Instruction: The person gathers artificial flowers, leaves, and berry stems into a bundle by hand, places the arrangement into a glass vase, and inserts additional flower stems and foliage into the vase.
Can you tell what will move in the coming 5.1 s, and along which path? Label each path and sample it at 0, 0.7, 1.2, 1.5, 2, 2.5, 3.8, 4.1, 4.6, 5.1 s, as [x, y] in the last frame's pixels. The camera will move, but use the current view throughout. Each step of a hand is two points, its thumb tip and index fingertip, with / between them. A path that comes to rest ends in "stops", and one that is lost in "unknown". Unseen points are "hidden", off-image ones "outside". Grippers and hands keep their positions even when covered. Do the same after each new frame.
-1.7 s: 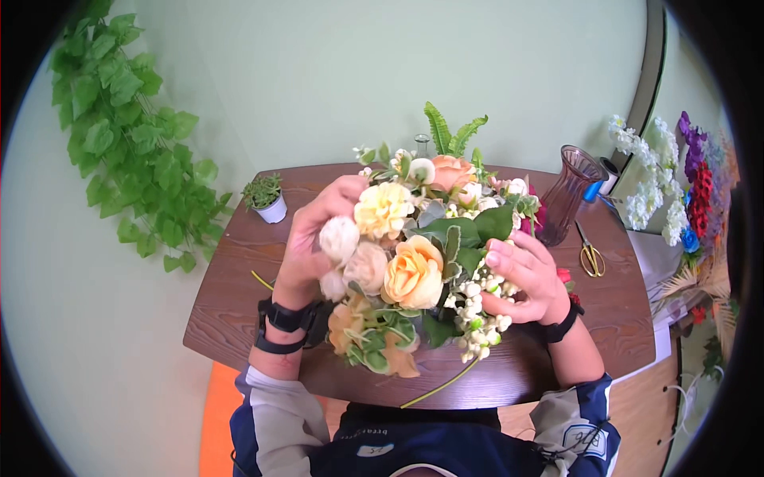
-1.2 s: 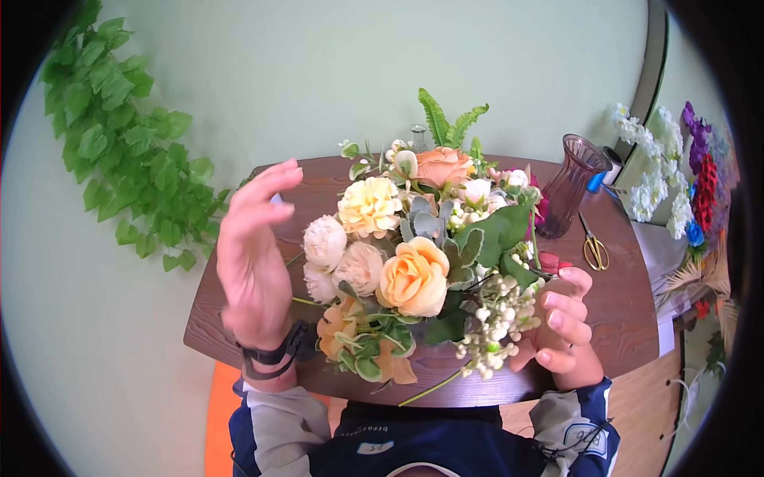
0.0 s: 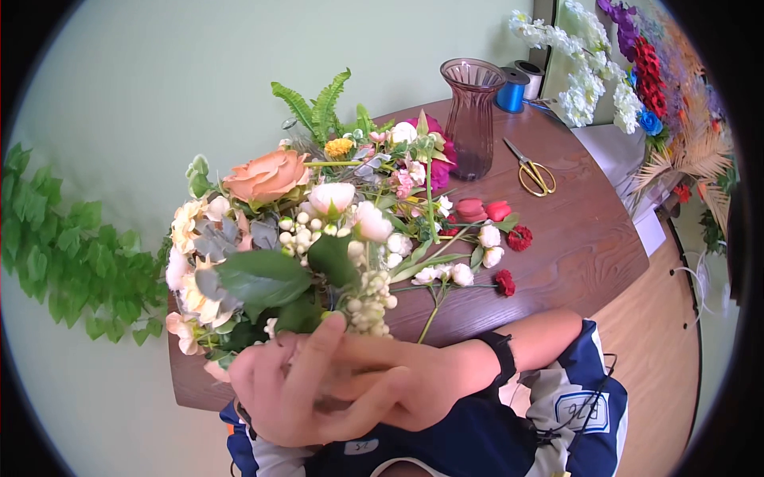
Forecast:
mixed bouquet of peach roses, leaves and white berries: [277, 256] [263, 266] [264, 266] [268, 267] [267, 266] [266, 265] [247, 266] [239, 270] [241, 272] [264, 259]
yellow pompom flower stem: [339, 148] [339, 148] [339, 148] [338, 136] [326, 123] [338, 118] [361, 125] stops
small pale pink rose sprig: [491, 246] [491, 246] [491, 246] [491, 246] [450, 240] hidden hidden hidden hidden hidden
left hand: [373, 370]/[378, 354] [281, 372]/[276, 349] [280, 374]/[272, 345] [276, 372]/[266, 344] [266, 370]/[254, 342] [260, 367]/[250, 337] [260, 373]/[245, 339] [256, 373]/[237, 341] [259, 371]/[236, 340] [250, 366]/[231, 332]
right hand: [355, 401]/[327, 384] [382, 343]/[381, 333] [393, 247]/[378, 223] [402, 239]/[377, 187] [406, 166]/[411, 153] [419, 180]/[410, 166] [372, 241]/[369, 212] [377, 222]/[364, 209] [433, 127]/[421, 125] [442, 189]/[433, 186]

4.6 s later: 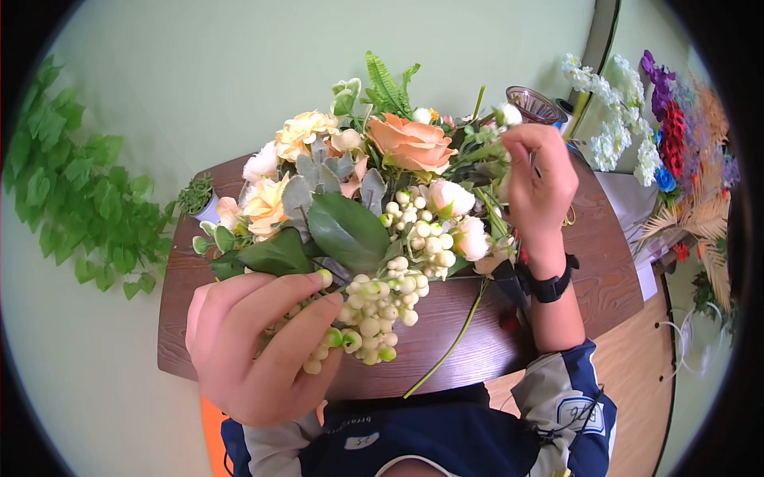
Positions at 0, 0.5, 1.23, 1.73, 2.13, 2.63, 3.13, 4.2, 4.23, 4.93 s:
mixed bouquet of peach roses, leaves and white berries: [352, 224] [361, 219] [365, 221] [364, 223] [363, 224] [366, 221] [353, 223] [359, 240] stops
white peony bunch with greenery: hidden hidden [470, 220] [512, 178] [499, 207] [507, 175] [600, 181] [610, 185] [612, 191] [663, 238]
right hand: [516, 143]/[512, 138] [490, 199]/[481, 194] [410, 242]/[410, 235] [451, 200]/[453, 190] [429, 210]/[424, 200] [585, 127]/[559, 116] [632, 177]/[623, 158] [551, 182]/[540, 159] [560, 175]/[549, 153] [569, 279]/[566, 204]

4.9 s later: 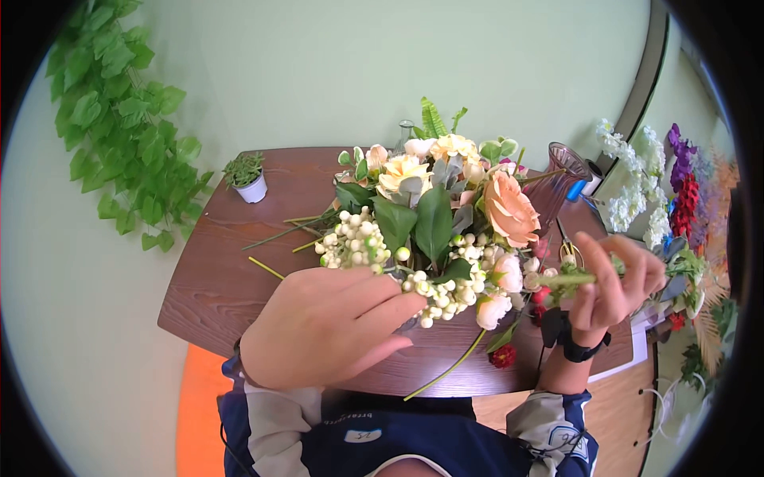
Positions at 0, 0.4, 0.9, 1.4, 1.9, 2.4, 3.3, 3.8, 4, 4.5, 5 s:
mixed bouquet of peach roses, leaves and white berries: [430, 224] [430, 224] [430, 224] [430, 224] [430, 224] [428, 226] [424, 230] [415, 225] [416, 220] [417, 220] [412, 226]
white peony bunch with greenery: [657, 274] [625, 234] [612, 252] [505, 294] [545, 293] [440, 223] [188, 285] [249, 237] [241, 237] [270, 249] [159, 247]
left hand: [399, 346]/[419, 307] [404, 353]/[403, 332] [484, 407]/[509, 372] [500, 394]/[465, 375] [516, 380]/[504, 360] [498, 382]/[522, 330] [236, 325]/[250, 311] [276, 278]/[280, 261] [273, 269]/[272, 262] [275, 285]/[266, 284] [206, 283]/[208, 286]
right hand: [586, 281]/[587, 232] [522, 295]/[527, 263] [508, 344]/[526, 332] [452, 405]/[453, 391] [461, 400]/[464, 390] [464, 422]/[446, 414] [353, 382]/[333, 335] [385, 363]/[384, 320] [406, 336]/[403, 314] [411, 315]/[397, 307] [459, 286]/[449, 236]

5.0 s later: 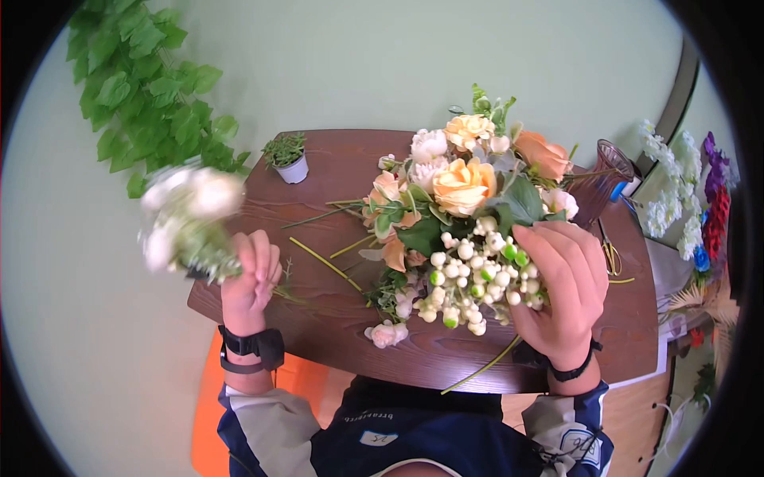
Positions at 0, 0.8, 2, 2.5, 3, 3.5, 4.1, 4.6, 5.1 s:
mixed bouquet of peach roses, leaves and white berries: [472, 215] [476, 190] [515, 207] [497, 193] [509, 164] [527, 179] [492, 192] [500, 201] [508, 189]
white peony bunch with greenery: [197, 227] [260, 422] [465, 264] [448, 260] [463, 246] [467, 333] [513, 390] [473, 411] [538, 393]
left hand: [250, 266]/[252, 270] [440, 372]/[416, 347] [553, 272]/[537, 227] [529, 250]/[520, 207] [543, 263]/[540, 220] [541, 292]/[549, 258] [461, 272]/[505, 233] [479, 259]/[508, 245] [476, 221]/[488, 184]
right hand: [523, 281]/[524, 230] [534, 228]/[541, 175] [537, 277]/[543, 196] [527, 243]/[540, 172] [527, 275]/[533, 212] [520, 316]/[547, 257] [532, 268]/[535, 249] [518, 341]/[521, 317] [534, 317]/[530, 313]

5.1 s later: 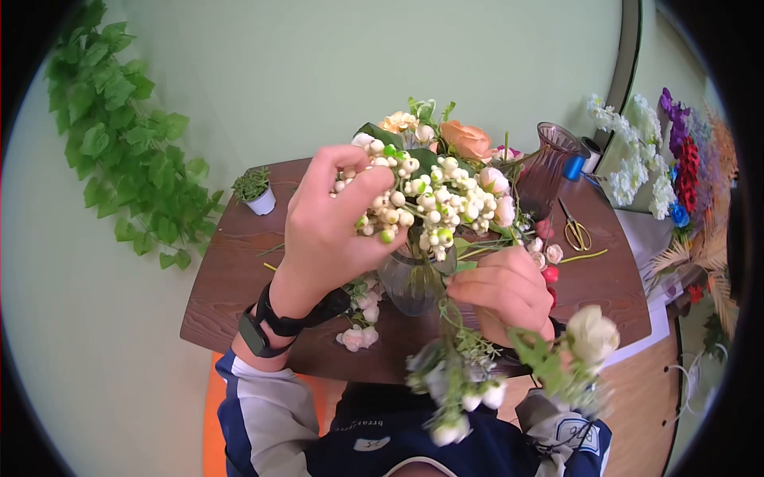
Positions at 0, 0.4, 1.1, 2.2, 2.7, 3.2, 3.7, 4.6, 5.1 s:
mixed bouquet of peach roses, leaves and white berries: [424, 185] [422, 187] [416, 199] [406, 186] [411, 179] [412, 193] [407, 205] [399, 213] [401, 222]
white peony bunch with greenery: [483, 364] [500, 352] [484, 355] [555, 166] [437, 264] [454, 293] [464, 306] [482, 295] [504, 266]
left hand: [393, 217]/[384, 182] [393, 225]/[387, 186] [387, 252]/[379, 216] [387, 229]/[377, 187] [381, 225]/[368, 179] [378, 237]/[379, 198] [305, 252]/[306, 220] [364, 301]/[379, 280] [369, 310]/[379, 284]
right hand: [466, 293]/[454, 287] [470, 239]/[476, 233] [463, 282]/[447, 280] [476, 226]/[481, 209] [441, 242]/[445, 202] [458, 240]/[458, 222] [458, 297]/[510, 252] [461, 289]/[463, 248] [490, 330]/[561, 287]

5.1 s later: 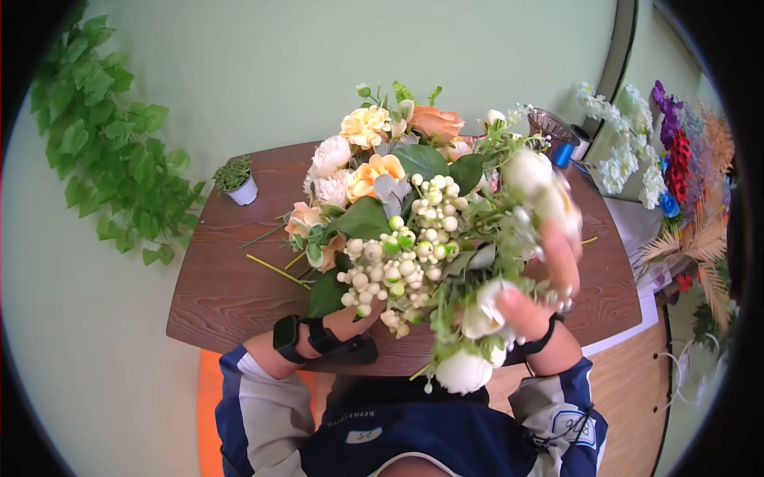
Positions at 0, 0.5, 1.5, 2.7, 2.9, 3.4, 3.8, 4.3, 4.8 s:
mixed bouquet of peach roses, leaves and white berries: [388, 209] [390, 203] [387, 194] [381, 191] [380, 184] [386, 197] [383, 206] [384, 202] [376, 209]
white peony bunch with greenery: [501, 256] [525, 225] [482, 241] [490, 248] [478, 265] [490, 258] [500, 235] [498, 242] [490, 237]
left hand: [356, 301]/[366, 273] [374, 297]/[379, 264] [406, 280]/[408, 256] [386, 261]/[392, 242] [381, 254]/[387, 237] [380, 276]/[383, 256] [371, 289]/[374, 267] [371, 288]/[374, 263] [365, 293]/[366, 266]
right hand: [486, 324]/[563, 279] [495, 244]/[525, 227] [447, 257]/[447, 236] [447, 270]/[458, 242] [440, 271]/[451, 240] [453, 280]/[457, 257] [461, 268]/[457, 250] [485, 249]/[497, 229] [473, 236]/[480, 230]

